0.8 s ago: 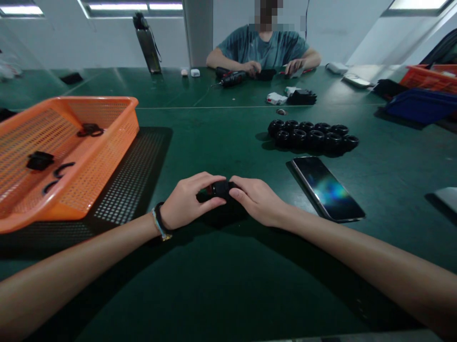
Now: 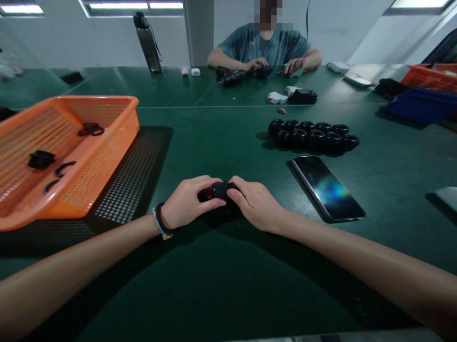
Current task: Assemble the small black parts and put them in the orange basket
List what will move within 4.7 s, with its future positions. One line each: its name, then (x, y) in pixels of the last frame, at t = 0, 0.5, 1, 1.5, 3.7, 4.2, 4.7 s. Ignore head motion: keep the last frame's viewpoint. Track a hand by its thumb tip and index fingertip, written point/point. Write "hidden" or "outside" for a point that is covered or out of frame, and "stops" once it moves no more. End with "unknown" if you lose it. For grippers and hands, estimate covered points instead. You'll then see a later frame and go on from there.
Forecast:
glossy black rounded part: (221, 191) (222, 189) (219, 186) (250, 146) (284, 145) stops
left hand: (227, 200)/(225, 189) (228, 198)/(223, 186) (221, 196)/(220, 181) (218, 191)/(223, 175) unknown
right hand: (222, 188)/(228, 196) (224, 181)/(234, 200) (220, 198)/(213, 178) (248, 148)/(246, 146) (225, 193)/(220, 178) stops

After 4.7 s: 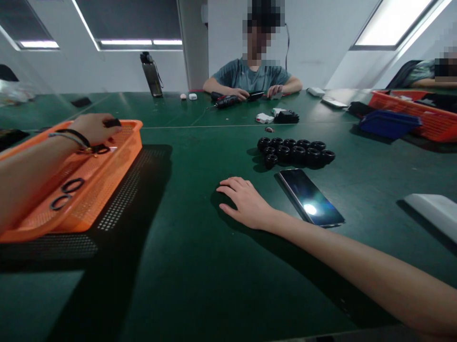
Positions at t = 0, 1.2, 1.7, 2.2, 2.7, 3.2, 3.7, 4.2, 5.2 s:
black cylindrical part: hidden (214, 197) (230, 202) (205, 204) (201, 195) (212, 191) stops
black ring: hidden (237, 189) (233, 195) (229, 203) (222, 193) stops
right hand: (220, 205)/(215, 190) (232, 194)/(224, 187) (237, 182)/(232, 181) (221, 211)/(222, 202) (228, 193)/(225, 188) (226, 199)/(223, 188) (226, 198)/(221, 187) (225, 199)/(218, 187) (225, 201)/(217, 187)

